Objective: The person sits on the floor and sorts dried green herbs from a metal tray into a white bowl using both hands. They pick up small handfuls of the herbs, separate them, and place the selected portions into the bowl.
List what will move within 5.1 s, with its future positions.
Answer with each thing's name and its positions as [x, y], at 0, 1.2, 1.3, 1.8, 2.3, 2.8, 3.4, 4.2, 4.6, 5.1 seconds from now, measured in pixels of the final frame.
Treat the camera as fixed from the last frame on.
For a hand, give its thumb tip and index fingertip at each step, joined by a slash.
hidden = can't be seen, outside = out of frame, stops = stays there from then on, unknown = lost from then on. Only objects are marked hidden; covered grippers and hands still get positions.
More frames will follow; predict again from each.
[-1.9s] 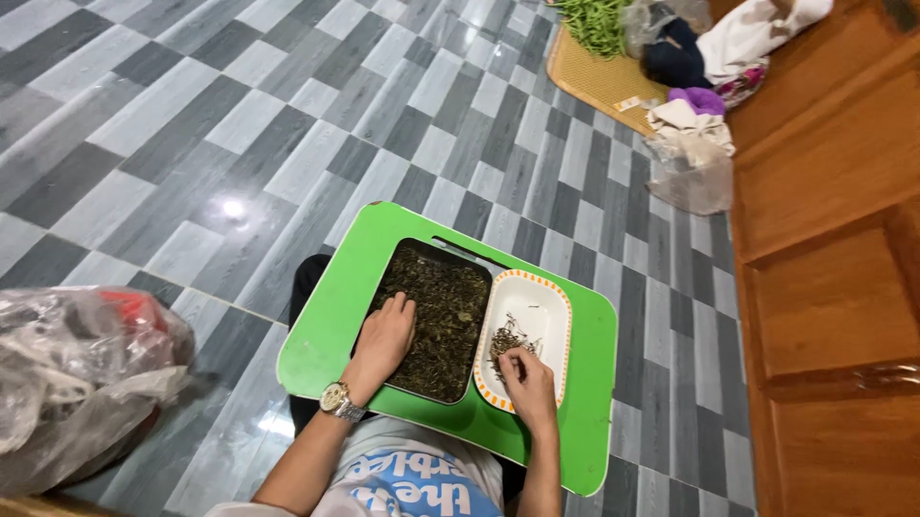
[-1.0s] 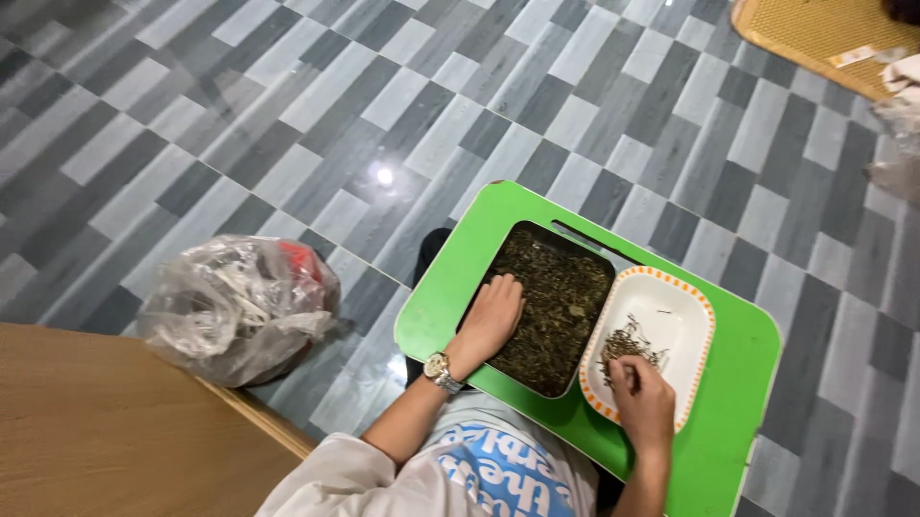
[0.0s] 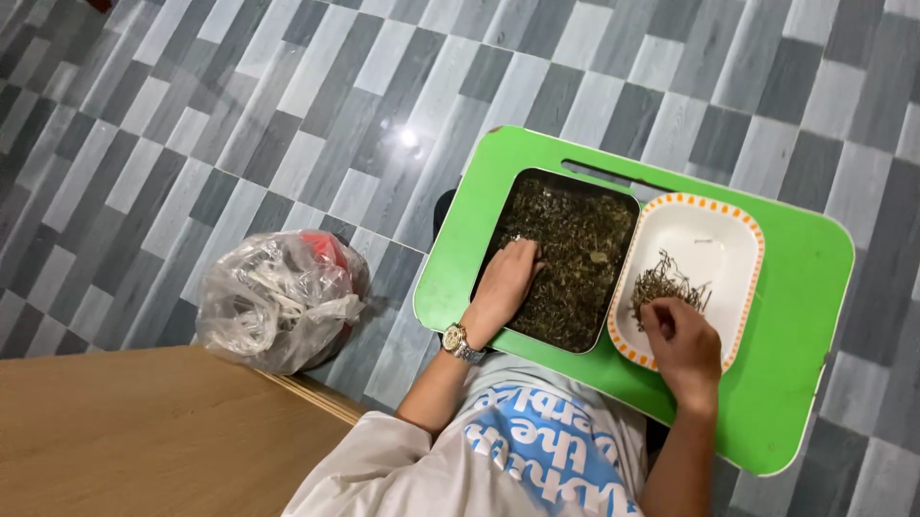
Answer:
small bunch of dried herb stems: [664, 323] [653, 340] [654, 340] [657, 349] [657, 348] [658, 346] [656, 347] [662, 344] stops
left hand: [544, 265]/[534, 261] [577, 293]/[570, 284] [604, 316]/[595, 300] [629, 327]/[638, 327] [614, 319]/[623, 311] [547, 238]/[546, 229] [611, 310]/[615, 300] [551, 272]/[541, 262] [544, 259]/[544, 250] [543, 258]/[546, 254]
right hand: [644, 310]/[652, 312] [631, 334]/[641, 328] [630, 332]/[639, 328] [634, 331]/[642, 346] [635, 335]/[638, 338] [632, 342]/[638, 334] [631, 338]/[635, 334] [642, 335]/[645, 330] stops

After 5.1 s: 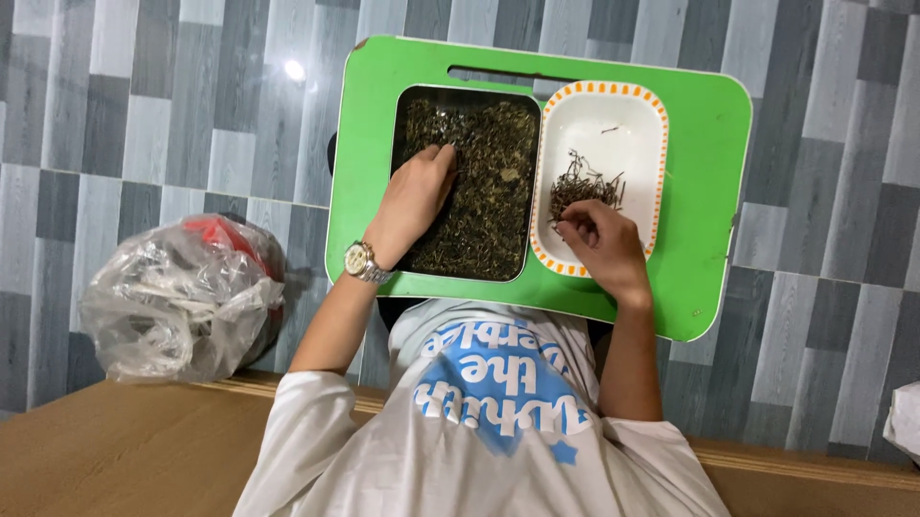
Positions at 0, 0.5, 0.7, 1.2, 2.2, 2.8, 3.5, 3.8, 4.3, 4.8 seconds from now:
small bunch of dried herb stems: [584, 230] [582, 228] [582, 229] [585, 227] [578, 223] [577, 219] [576, 215] [589, 214] stops
left hand: [444, 178]/[446, 173] [456, 183]/[449, 185] [454, 182]/[450, 185] [490, 203]/[477, 199] [488, 188]/[485, 160] [439, 195]/[446, 165] [437, 194]/[445, 170] [443, 201]/[446, 176] [439, 199]/[439, 176] [452, 191]/[442, 183]
right hand: [564, 227]/[567, 218] [564, 230]/[565, 220] [567, 228]/[568, 220] [557, 230]/[563, 218] [556, 228]/[560, 223] [552, 225]/[558, 217] [554, 224]/[559, 213] [570, 218]/[573, 206] stops

